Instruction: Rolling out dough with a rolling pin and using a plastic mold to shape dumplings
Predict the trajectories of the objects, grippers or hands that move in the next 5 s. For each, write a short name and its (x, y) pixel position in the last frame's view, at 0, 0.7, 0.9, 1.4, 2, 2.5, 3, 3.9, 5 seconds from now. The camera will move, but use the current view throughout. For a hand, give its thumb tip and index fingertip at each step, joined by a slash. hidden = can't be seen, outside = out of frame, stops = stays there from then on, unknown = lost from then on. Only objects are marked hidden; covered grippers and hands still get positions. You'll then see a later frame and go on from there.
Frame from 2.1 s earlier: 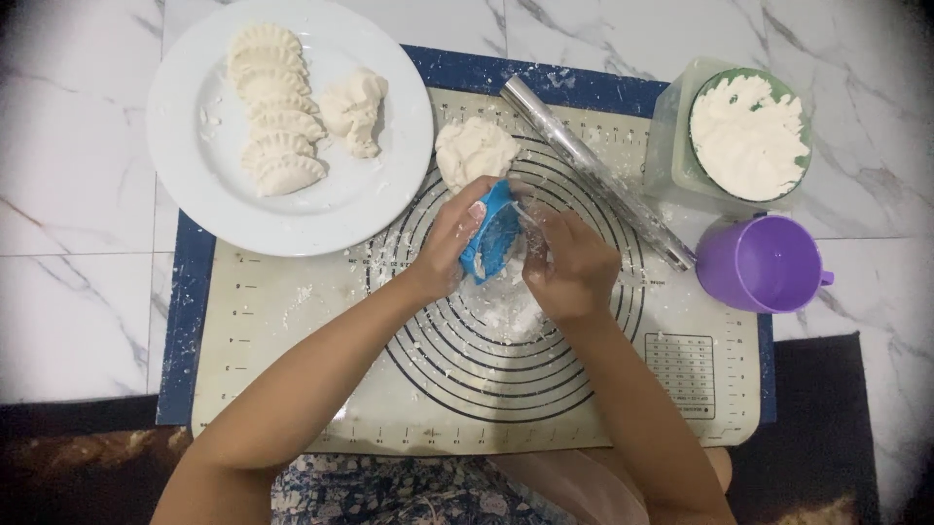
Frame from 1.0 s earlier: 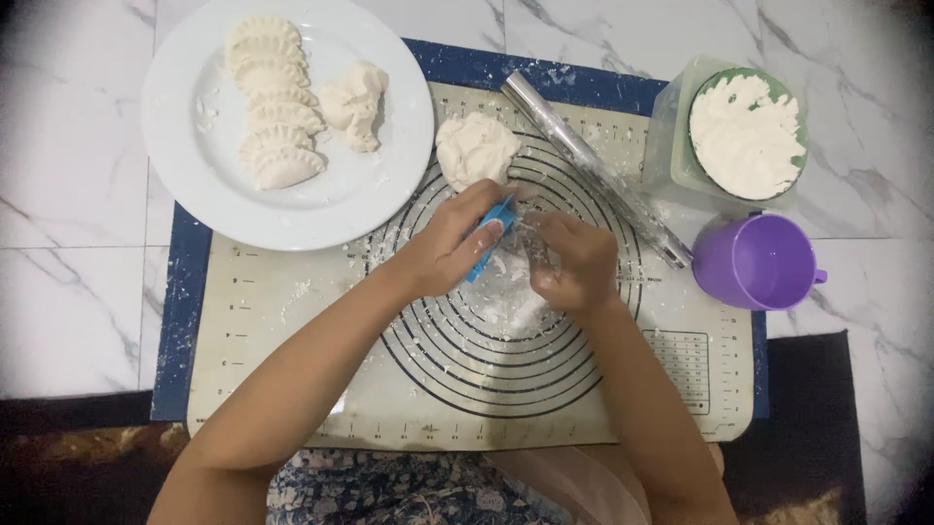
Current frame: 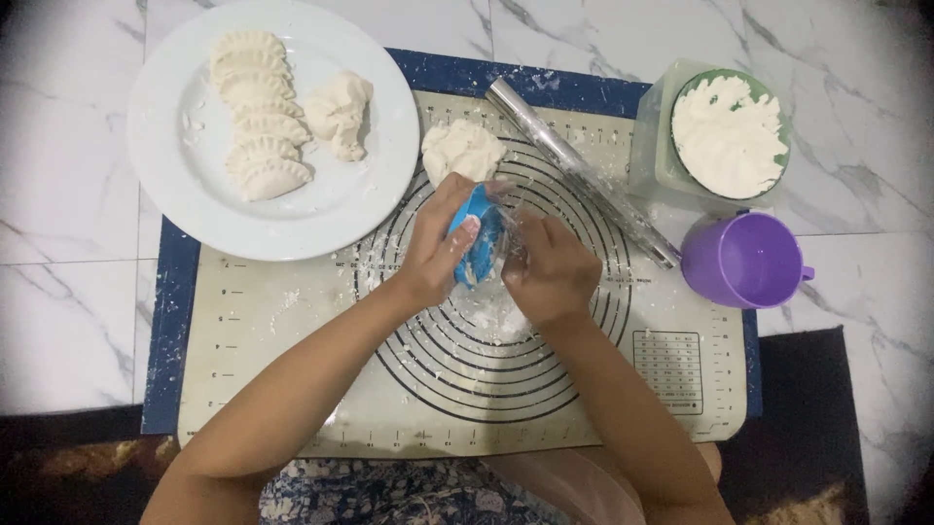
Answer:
blue plastic dumpling mold: (476, 235) (472, 240) (474, 245) (468, 238) (474, 238) (479, 242) (474, 245) (469, 238) (459, 219)
clear plastic sheet: (504, 248) (504, 248) (507, 250) (504, 248) (504, 245) (508, 243) (507, 246) (500, 256) (483, 260)
left hand: (476, 219)/(509, 188) (482, 240)/(505, 201) (474, 236)/(508, 199) (466, 218)/(501, 189) (474, 222)/(506, 189) (477, 227)/(509, 194) (481, 233)/(507, 209) (478, 217)/(509, 185) (460, 207)/(485, 186)
right hand: (519, 236)/(517, 220) (521, 243)/(505, 228) (521, 241)/(506, 235) (514, 233)/(506, 241) (513, 231)/(517, 226) (515, 243)/(514, 223) (518, 251)/(514, 227) (506, 265)/(500, 236) (483, 264)/(475, 262)

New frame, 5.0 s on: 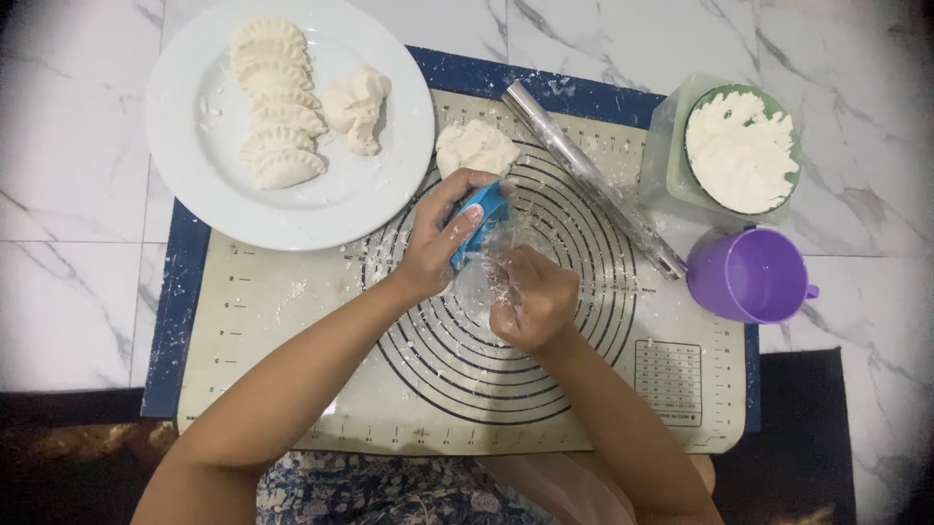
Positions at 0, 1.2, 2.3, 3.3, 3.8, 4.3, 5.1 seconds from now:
blue plastic dumpling mold: (479, 220) (463, 221) (460, 209) stops
clear plastic sheet: (499, 262) (490, 248) (493, 247) (491, 241) (487, 240) (488, 255) (483, 241)
left hand: (481, 208)/(505, 188) (464, 217)/(488, 187) (436, 190)/(474, 171) (453, 207)/(471, 178) (430, 185)/(467, 166) (433, 191)/(484, 168) (450, 198)/(476, 171)
right hand: (499, 266)/(491, 264) (480, 293)/(472, 275) (494, 281)/(480, 263) (490, 272)/(471, 266) (492, 261)/(486, 266) (497, 263)/(496, 254) (489, 266)/(482, 254)

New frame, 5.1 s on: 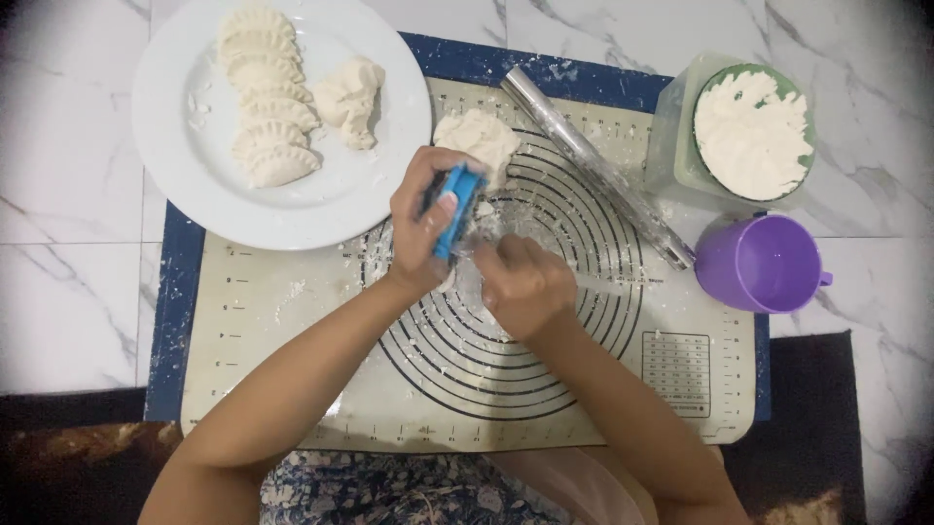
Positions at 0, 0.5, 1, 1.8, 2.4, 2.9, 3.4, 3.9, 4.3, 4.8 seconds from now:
clear plastic sheet: (486, 238) (497, 245) (496, 245) (486, 253) (485, 254) (487, 258) (489, 261) (486, 255) (495, 249) (494, 244)
left hand: (453, 197)/(478, 167) (440, 184)/(490, 166) (450, 193)/(499, 171) (453, 192)/(495, 170) (452, 188)/(496, 172) (462, 197)/(490, 179) (458, 199)/(501, 183) (414, 169)/(469, 152) (452, 197)/(498, 172) (449, 205)/(486, 180)
right hand: (492, 263)/(485, 251) (490, 276)/(487, 272) (490, 274)/(482, 265) (482, 265)/(491, 254) (493, 263)/(488, 253) (493, 266)/(489, 250) (484, 276)/(476, 251) (489, 257)/(481, 250) (477, 270)/(476, 257) (476, 276)/(466, 263)

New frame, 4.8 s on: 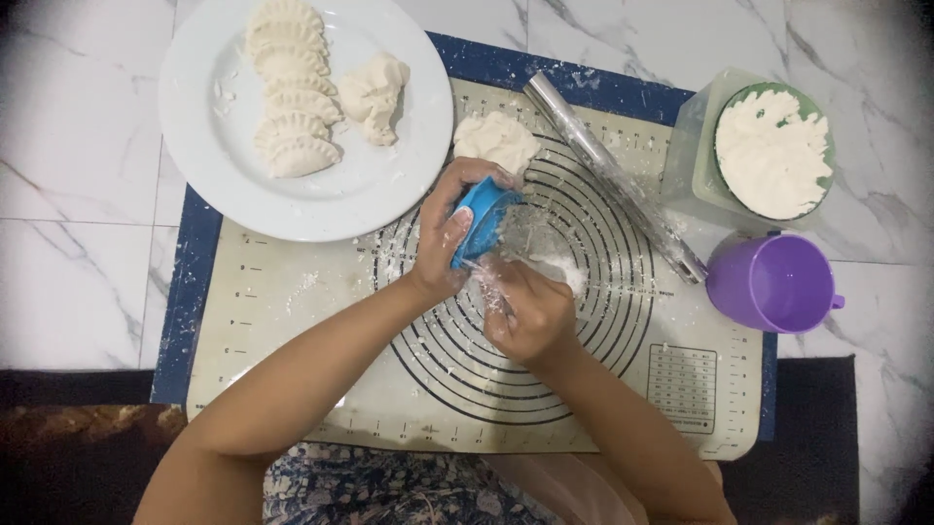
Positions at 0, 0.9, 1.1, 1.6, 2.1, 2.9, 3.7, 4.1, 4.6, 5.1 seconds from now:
left hand: (470, 207)/(507, 183) (482, 195)/(509, 172) (478, 188)/(497, 173) (489, 191)/(507, 177) (491, 191)/(507, 179) (476, 193)/(497, 186) (432, 182)/(478, 157) (460, 199)/(499, 178) (477, 215)/(509, 192) (467, 201)/(507, 183)
right hand: (490, 279)/(480, 265) (491, 266)/(506, 244) (493, 270)/(508, 250) (491, 262)/(510, 244) (490, 265)/(511, 244) (525, 236)/(537, 221) (548, 240)/(528, 218) (550, 239)/(545, 217) (535, 243)/(540, 230) (538, 245)/(543, 238)

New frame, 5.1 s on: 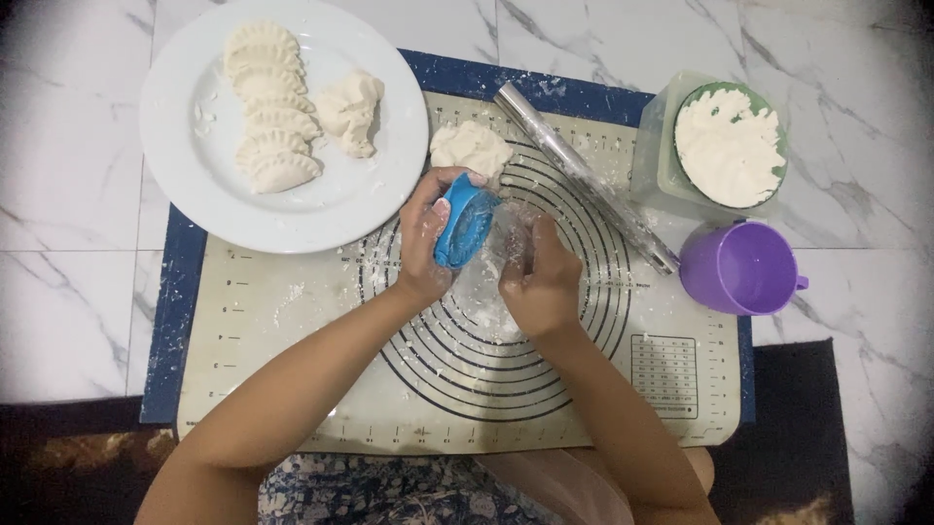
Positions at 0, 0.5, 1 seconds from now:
left hand: (442, 200)/(480, 182) (454, 207)/(477, 186) (475, 213)/(499, 189)

